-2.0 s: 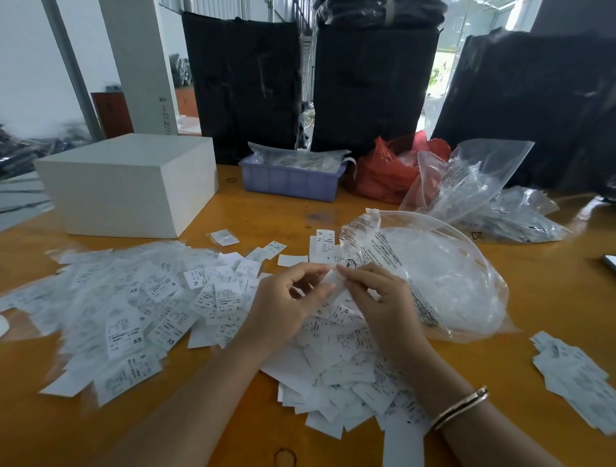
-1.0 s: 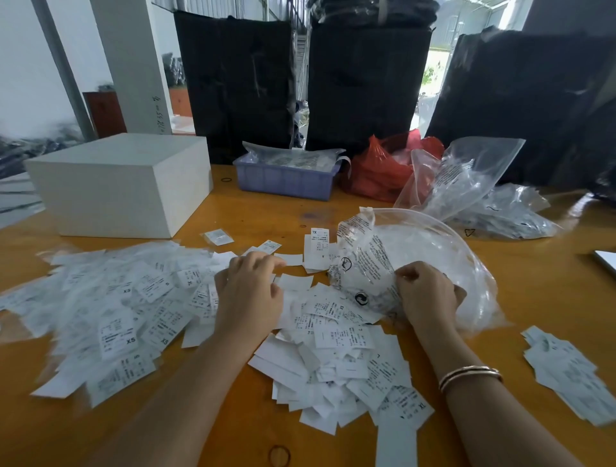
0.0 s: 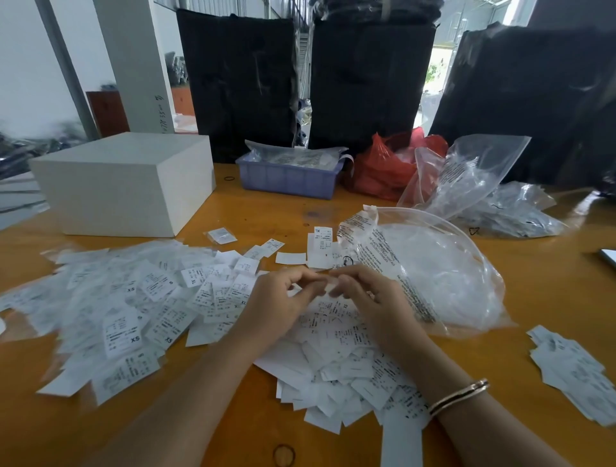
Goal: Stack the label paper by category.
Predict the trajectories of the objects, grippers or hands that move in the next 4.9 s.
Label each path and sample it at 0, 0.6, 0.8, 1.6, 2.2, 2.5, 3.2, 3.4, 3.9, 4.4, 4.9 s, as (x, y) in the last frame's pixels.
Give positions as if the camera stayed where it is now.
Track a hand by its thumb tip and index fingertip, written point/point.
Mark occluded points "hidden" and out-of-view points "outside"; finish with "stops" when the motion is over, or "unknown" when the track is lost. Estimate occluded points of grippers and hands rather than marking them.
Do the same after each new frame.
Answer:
small clear plastic sleeve: (325, 287) (317, 280) (322, 276) (317, 262) (326, 291) (324, 291) (324, 290) (324, 290) (319, 287) (297, 275) hidden
white printed label: hidden (338, 282) (345, 281) (348, 274) (350, 266) (349, 268) (350, 269) (347, 272) (321, 286) (297, 275) hidden
left hand: (331, 283)/(333, 280) (319, 270)/(312, 281) (325, 277)/(321, 280) (303, 264)/(303, 261) (327, 287)/(325, 282) (327, 285)/(326, 280) (325, 283)/(323, 281) (325, 284)/(324, 280) (324, 283)/(327, 278) (297, 262)/(299, 257) (258, 266)/(257, 252)
right hand: (335, 279)/(326, 275) (342, 279)/(342, 270) (350, 272)/(333, 263) (349, 273)/(339, 262) (356, 262)/(370, 261) (356, 263)/(368, 263) (356, 267)/(368, 267) (354, 269)/(363, 270) (327, 285)/(316, 256) (391, 253)/(378, 234) (414, 278)/(408, 265)

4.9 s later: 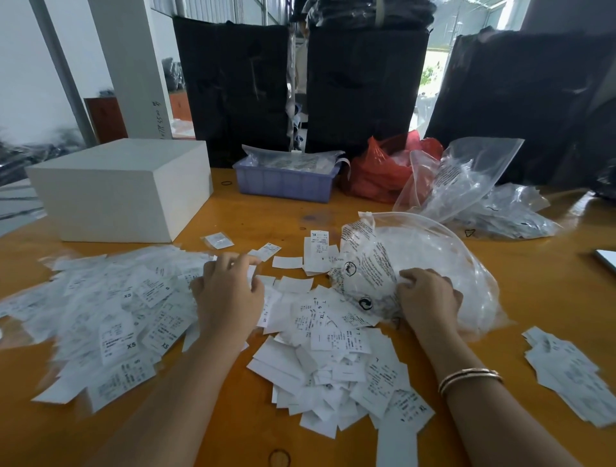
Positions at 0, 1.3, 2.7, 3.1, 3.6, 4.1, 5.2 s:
small clear plastic sleeve: hidden (322, 270) (305, 280) (311, 282) (312, 289) (310, 287) hidden
white printed label: hidden hidden (351, 266) (341, 268) (332, 281) (312, 287) hidden
left hand: (255, 270)/(253, 256) (311, 278)/(307, 279) (322, 286)/(306, 270) (326, 292)/(315, 272) (319, 287)/(316, 281) (316, 283)/(313, 274) (301, 284)/(311, 282)
right hand: (409, 281)/(404, 267) (332, 279)/(333, 256) (342, 273)/(341, 271) (339, 271)/(332, 273) (329, 282)/(328, 287) (327, 316)/(305, 262) (410, 258)/(407, 256)

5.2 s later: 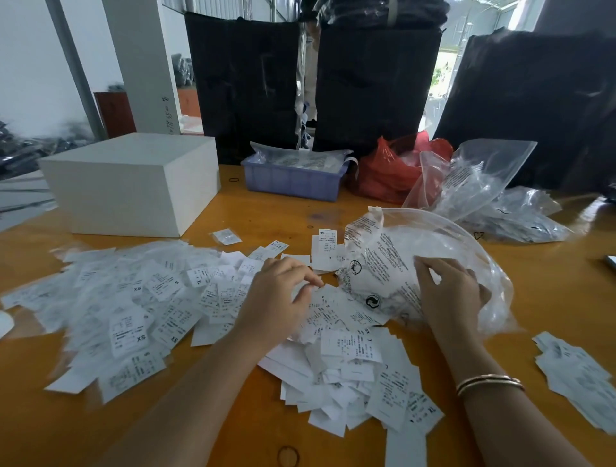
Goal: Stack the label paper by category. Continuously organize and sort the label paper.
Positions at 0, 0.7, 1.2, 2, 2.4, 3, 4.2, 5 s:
small clear plastic sleeve: (414, 268) (323, 263) (325, 267) (322, 280) (328, 292) (328, 281) (321, 290) hidden
white printed label: hidden (341, 333) (346, 309) (334, 291) (345, 276) (367, 254) (323, 292) hidden
left hand: (309, 282)/(319, 280) (311, 265)/(315, 268) (314, 271)/(314, 260) (308, 264)/(319, 254) (330, 281)/(333, 278) (327, 274)/(329, 272) (323, 279)/(325, 273) (284, 266)/(289, 260)
right hand: (420, 259)/(416, 257) (323, 350)/(324, 325) (338, 296)/(338, 287) (341, 277)/(327, 276) (335, 280)/(330, 284) (374, 264)/(385, 234) (317, 301)/(317, 257) (416, 275)/(413, 277)

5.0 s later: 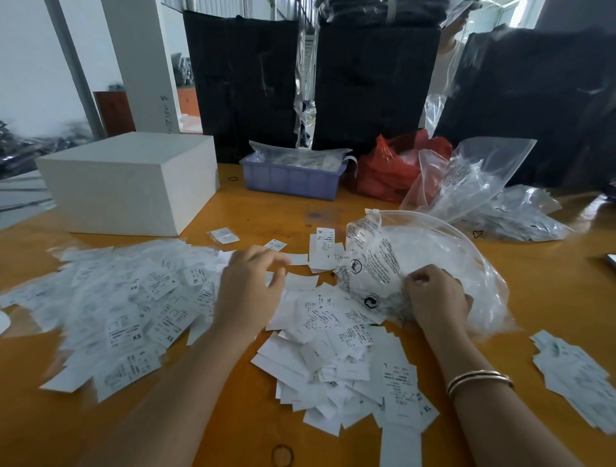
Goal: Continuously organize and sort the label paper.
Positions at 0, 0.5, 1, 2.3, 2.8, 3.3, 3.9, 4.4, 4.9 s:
small clear plastic sleeve: hidden (371, 269) (300, 257) (318, 268) (322, 273) (320, 281) (273, 266) hidden hidden
white printed label: hidden hidden hidden (366, 260) (361, 262) (343, 275) (273, 266) hidden hidden
left hand: (281, 265)/(286, 259) (327, 278)/(329, 256) (303, 255)/(305, 259) (317, 269)/(319, 257) (325, 279)/(328, 262) (322, 283)/(328, 266) (281, 255)/(282, 243) (272, 266)/(278, 250) (325, 287)/(334, 272)
right hand: (413, 274)/(411, 276) (374, 262)/(372, 261) (312, 317)/(295, 290) (368, 257)/(369, 262) (366, 258)/(365, 260) (351, 271)/(344, 277) (404, 256)/(398, 229) (414, 273)/(410, 270) (336, 276)/(325, 277)

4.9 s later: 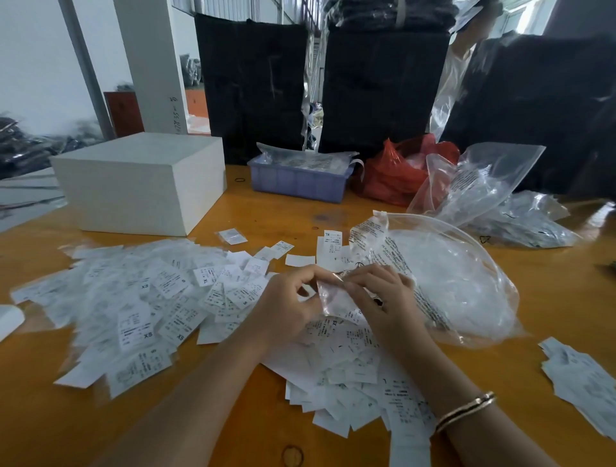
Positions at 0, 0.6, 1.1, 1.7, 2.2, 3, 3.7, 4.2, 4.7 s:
small clear plastic sleeve: (336, 298) (334, 317) (337, 293) (335, 277) (331, 271) (341, 301) (327, 282) (323, 279) (330, 285)
white printed label: hidden hidden (369, 272) (358, 264) (355, 266) (355, 273) (345, 276) (336, 279) (346, 286)
left hand: (334, 289)/(344, 274) (352, 328)/(356, 318) (337, 292)/(340, 289) (324, 265)/(334, 283) (328, 270)/(324, 272) (350, 298)/(343, 291) (335, 281)/(330, 282) (322, 274)/(317, 269) (323, 285)/(327, 276)
right hand: (346, 278)/(335, 279) (345, 292)/(346, 310) (378, 271)/(370, 249) (356, 279)/(348, 272) (365, 274)/(358, 251) (351, 269)/(352, 268) (356, 271)/(347, 273) (347, 274)/(334, 292) (356, 281)/(351, 289)

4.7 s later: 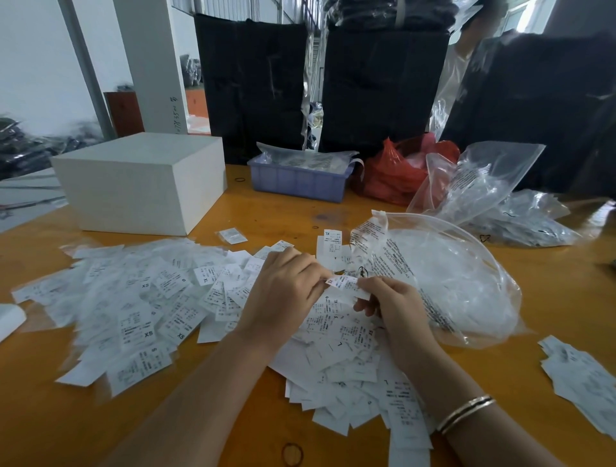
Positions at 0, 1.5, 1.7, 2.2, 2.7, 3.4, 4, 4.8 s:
small clear plastic sleeve: (329, 284) (330, 283) (287, 257) hidden hidden hidden hidden hidden
white printed label: (346, 285) (330, 283) (287, 257) hidden hidden hidden hidden hidden
white printed label: hidden hidden hidden (353, 324) (326, 282) (321, 285) (328, 270) (330, 274)
small clear plastic sleeve: hidden hidden hidden hidden hidden (418, 271) (343, 284) (347, 282)
left hand: (323, 284)/(326, 275) (335, 281)/(336, 271) (291, 254)/(294, 251) (287, 269)/(298, 272) (334, 282)/(331, 281) (316, 276)/(333, 258) (339, 283)/(343, 264) (342, 283)/(339, 281)
right hand: (356, 280)/(351, 288) (339, 286)/(334, 277) (341, 284)/(339, 281) (338, 327)/(348, 320) (409, 257)/(404, 258) (421, 261)/(419, 265) (350, 282)/(341, 282) (358, 278)/(344, 272)

